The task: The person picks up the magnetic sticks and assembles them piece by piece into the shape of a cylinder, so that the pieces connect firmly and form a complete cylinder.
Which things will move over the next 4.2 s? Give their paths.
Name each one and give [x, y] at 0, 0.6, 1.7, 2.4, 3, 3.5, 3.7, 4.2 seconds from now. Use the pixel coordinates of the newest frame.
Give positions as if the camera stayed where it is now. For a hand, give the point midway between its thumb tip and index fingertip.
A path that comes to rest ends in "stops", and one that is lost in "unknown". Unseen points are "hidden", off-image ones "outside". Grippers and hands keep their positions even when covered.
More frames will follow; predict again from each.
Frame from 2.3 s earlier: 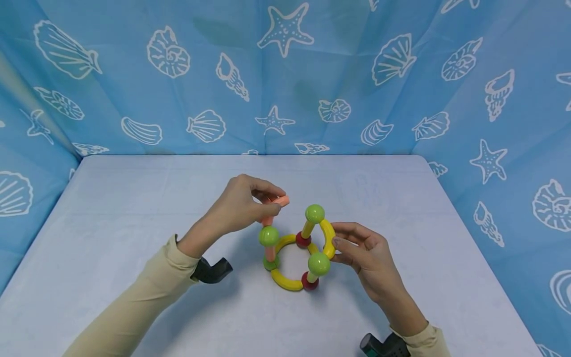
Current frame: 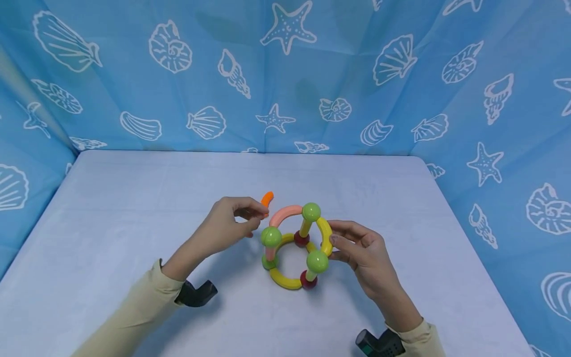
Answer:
pink curved magnetic stick: [285, 212] [285, 212] [285, 212] [307, 204] [315, 204] stops
left hand: [270, 217] [277, 254] [276, 258] [282, 237] [283, 231] [267, 214] [263, 208] [270, 199]
right hand: [331, 230] [336, 218] [317, 209] [333, 217] [339, 218] [337, 221] stops

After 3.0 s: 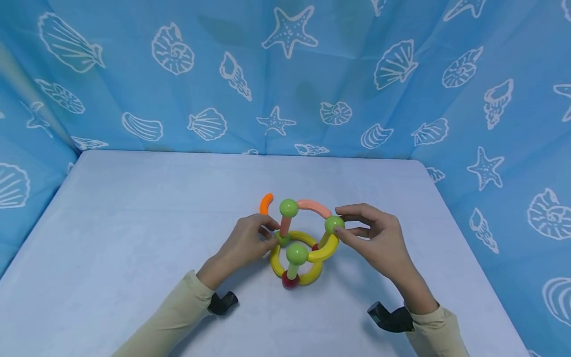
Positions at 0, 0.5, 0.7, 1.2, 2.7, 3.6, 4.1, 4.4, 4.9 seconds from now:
orange curved magnetic stick: [265, 204] [265, 204] [265, 204] [266, 205] [263, 212] [264, 225] [271, 229] [272, 229] [277, 231]
left hand: [283, 233] [266, 215] [263, 209] [270, 201] [273, 206] [275, 216] [282, 220] stops

